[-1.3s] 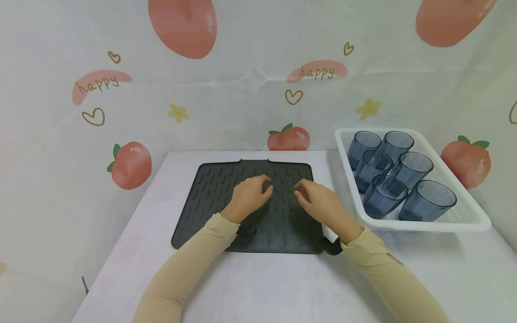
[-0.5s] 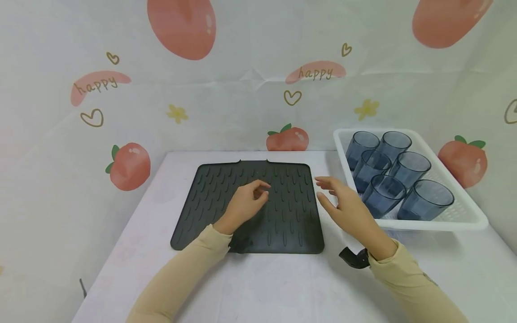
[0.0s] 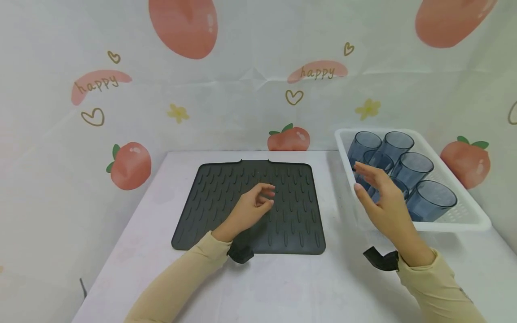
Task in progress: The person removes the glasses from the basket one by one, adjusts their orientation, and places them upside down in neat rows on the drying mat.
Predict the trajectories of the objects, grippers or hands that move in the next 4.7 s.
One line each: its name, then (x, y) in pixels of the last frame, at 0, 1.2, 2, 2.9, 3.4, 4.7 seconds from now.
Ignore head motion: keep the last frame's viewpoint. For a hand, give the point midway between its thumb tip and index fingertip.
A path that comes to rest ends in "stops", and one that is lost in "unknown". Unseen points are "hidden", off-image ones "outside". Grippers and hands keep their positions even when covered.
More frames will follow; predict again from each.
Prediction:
left hand: (273, 195) (269, 202) stops
right hand: (355, 174) (434, 167) (441, 175) (434, 179) (427, 182) (427, 188)

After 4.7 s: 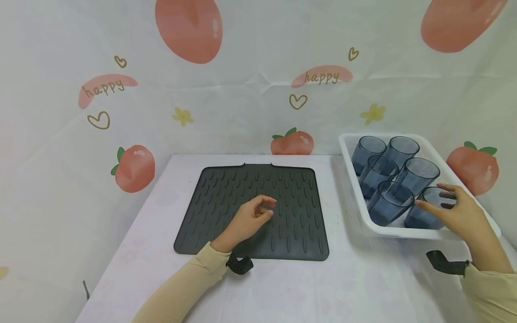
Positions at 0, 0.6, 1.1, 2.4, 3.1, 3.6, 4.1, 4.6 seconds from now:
blue translucent drinking glass: (430, 208) (431, 208) (435, 209) (468, 183) (448, 172) (412, 175) (378, 183) (350, 196)
right hand: (433, 194) (433, 197) (442, 197) (490, 171) (465, 162) (432, 171) (397, 178) (366, 193)

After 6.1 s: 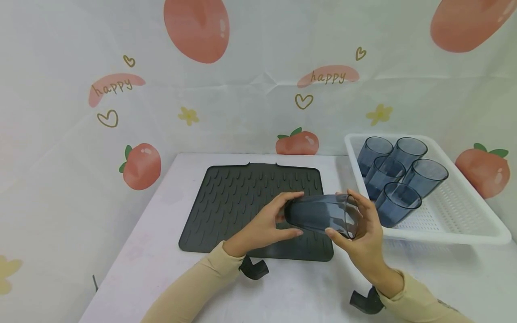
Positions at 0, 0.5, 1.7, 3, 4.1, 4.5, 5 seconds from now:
blue translucent drinking glass: (322, 214) (318, 214) (309, 214) (272, 191) (232, 160) (221, 160) (220, 166)
left hand: (301, 214) (298, 216) (290, 207) (268, 177) (226, 142) (216, 144) (215, 152)
right hand: (336, 211) (333, 209) (320, 220) (314, 244) stops

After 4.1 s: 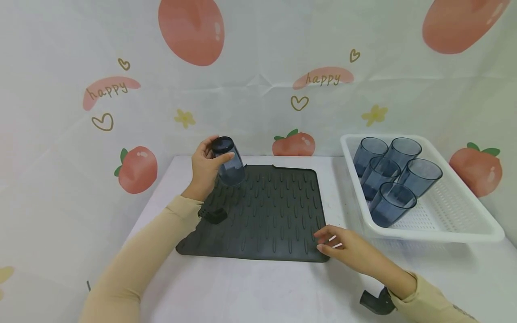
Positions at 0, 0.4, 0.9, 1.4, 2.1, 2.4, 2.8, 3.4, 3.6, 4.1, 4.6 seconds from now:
blue translucent drinking glass: (229, 161) (217, 162) (216, 168) stops
left hand: (222, 144) (212, 147) (211, 154) (209, 155) stops
right hand: (313, 245) (313, 245) (313, 245) (315, 245) (312, 247) (312, 247) (314, 247) (321, 234) (326, 228) (353, 208) (382, 188)

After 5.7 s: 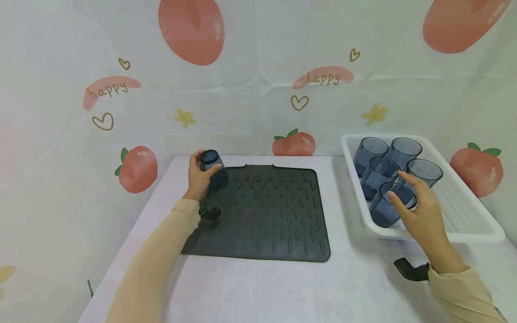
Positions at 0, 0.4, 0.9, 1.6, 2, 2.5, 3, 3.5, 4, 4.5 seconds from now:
right hand: (394, 183) (390, 184) (389, 187) stops

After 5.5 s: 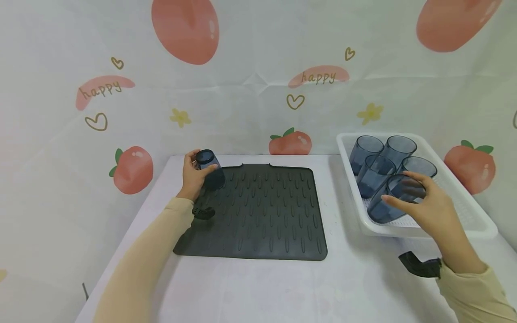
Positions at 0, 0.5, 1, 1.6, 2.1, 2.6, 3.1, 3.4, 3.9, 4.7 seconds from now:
blue translucent drinking glass: (396, 198) (404, 192) (399, 181) (371, 179) (346, 183) (326, 196) (316, 204) (313, 205) (308, 207) (300, 209)
left hand: (204, 157) (197, 150) (202, 146) (234, 162) (262, 179) (284, 196) (291, 205) (293, 209) (290, 212) (280, 199)
right hand: (396, 184) (404, 178) (407, 175) (384, 172) (360, 175) (340, 188) (328, 196) (326, 197) (323, 199) (311, 216)

